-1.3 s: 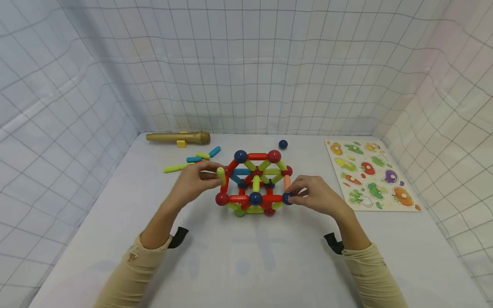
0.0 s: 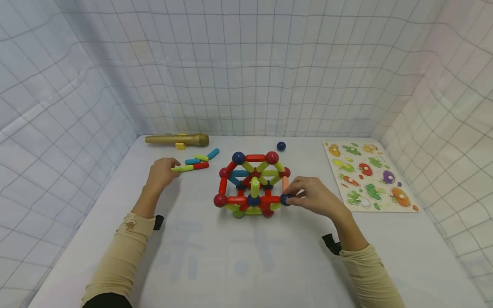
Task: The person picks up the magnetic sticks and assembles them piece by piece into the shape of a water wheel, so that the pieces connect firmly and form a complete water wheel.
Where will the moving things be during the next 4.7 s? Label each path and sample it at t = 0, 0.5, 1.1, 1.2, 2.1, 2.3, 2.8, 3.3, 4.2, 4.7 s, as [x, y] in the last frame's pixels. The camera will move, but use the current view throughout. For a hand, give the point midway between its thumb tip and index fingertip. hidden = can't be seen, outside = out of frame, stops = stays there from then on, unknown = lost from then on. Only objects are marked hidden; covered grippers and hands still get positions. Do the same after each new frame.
lime green magnetic stick: [174, 169] [173, 171] [191, 162] [198, 166] [247, 188] stops
dark blue magnetic ball: hidden hidden hidden hidden hidden hidden hidden hidden [287, 152] [272, 172]
left hand: [173, 169] [166, 170] [186, 164] [192, 166] [239, 188] [238, 188] [216, 196] stops
right hand: [277, 199] [277, 199] [277, 199] [277, 199] [277, 199] [276, 199] [277, 199] [277, 187] [276, 153] [266, 173]

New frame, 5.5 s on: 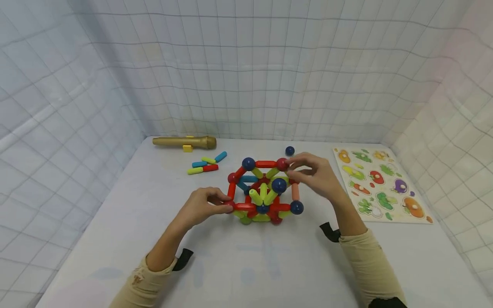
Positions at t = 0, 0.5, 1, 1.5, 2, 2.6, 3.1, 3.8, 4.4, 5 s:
lime green magnetic stick: [195, 170] [195, 170] [195, 170] [195, 170] [195, 170] [195, 170] [198, 170] [202, 166] [233, 195] [238, 196]
dark blue magnetic ball: [290, 151] [290, 150] [296, 150] [260, 166] [243, 184] [248, 187] stops
left hand: [223, 205] [223, 206] [224, 206] [224, 205] [223, 206] [222, 203] [194, 170] [199, 166] [228, 193] [236, 187]
right hand: [280, 167] [278, 151] [287, 150] [254, 171] [238, 193] [273, 187] [275, 191] stops

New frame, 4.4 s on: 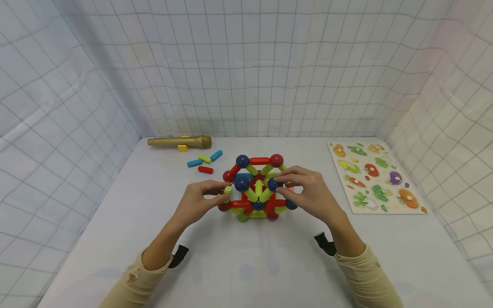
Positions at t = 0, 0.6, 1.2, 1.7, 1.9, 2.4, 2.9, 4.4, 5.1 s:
red magnetic stick: [206, 170] [206, 170] [206, 170] [206, 170] [205, 171] [206, 161] [257, 175] [255, 185] [251, 184]
left hand: [222, 192] [230, 185] [217, 176] [198, 165] [198, 171] [199, 160] [249, 177] [249, 186] [192, 162]
right hand: [267, 188] [267, 189] [267, 188] [267, 188] [266, 187] [266, 187] [267, 185] [279, 200] [280, 201]

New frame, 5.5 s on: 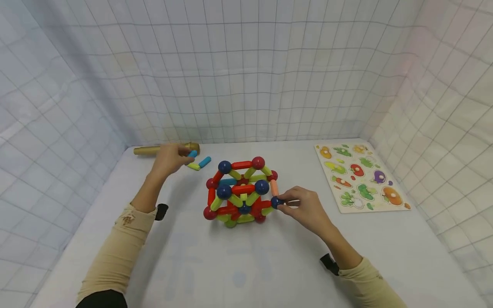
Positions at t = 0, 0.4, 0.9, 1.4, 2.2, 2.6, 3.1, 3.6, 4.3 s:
light blue magnetic stick: [192, 155] [284, 171] [283, 193] [279, 202] [276, 200] [265, 200] stops
dark blue magnetic ball: [224, 192] [224, 192] [224, 192] [224, 192] [224, 192] [224, 192] [216, 186] [216, 189] [216, 194]
left hand: [189, 156] [276, 174] [275, 195] [273, 200] [264, 194] [211, 173] [209, 188] [207, 193] [183, 162]

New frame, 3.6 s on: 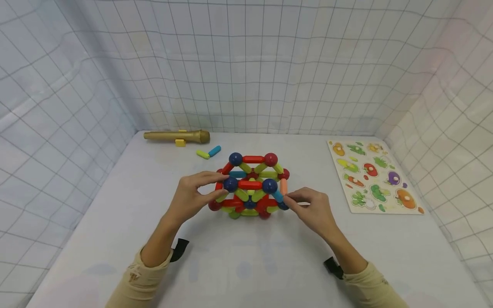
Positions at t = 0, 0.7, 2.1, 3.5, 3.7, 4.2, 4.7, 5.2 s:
lime green magnetic stick: [203, 154] [203, 155] [216, 160] [230, 171] stops
light blue magnetic stick: [214, 151] [214, 151] [214, 151] [214, 151] [214, 151] [208, 159] [219, 142] [266, 168]
left hand: [219, 185] [194, 152] [207, 160] [223, 168] [218, 165] [200, 153] [211, 135] [259, 157]

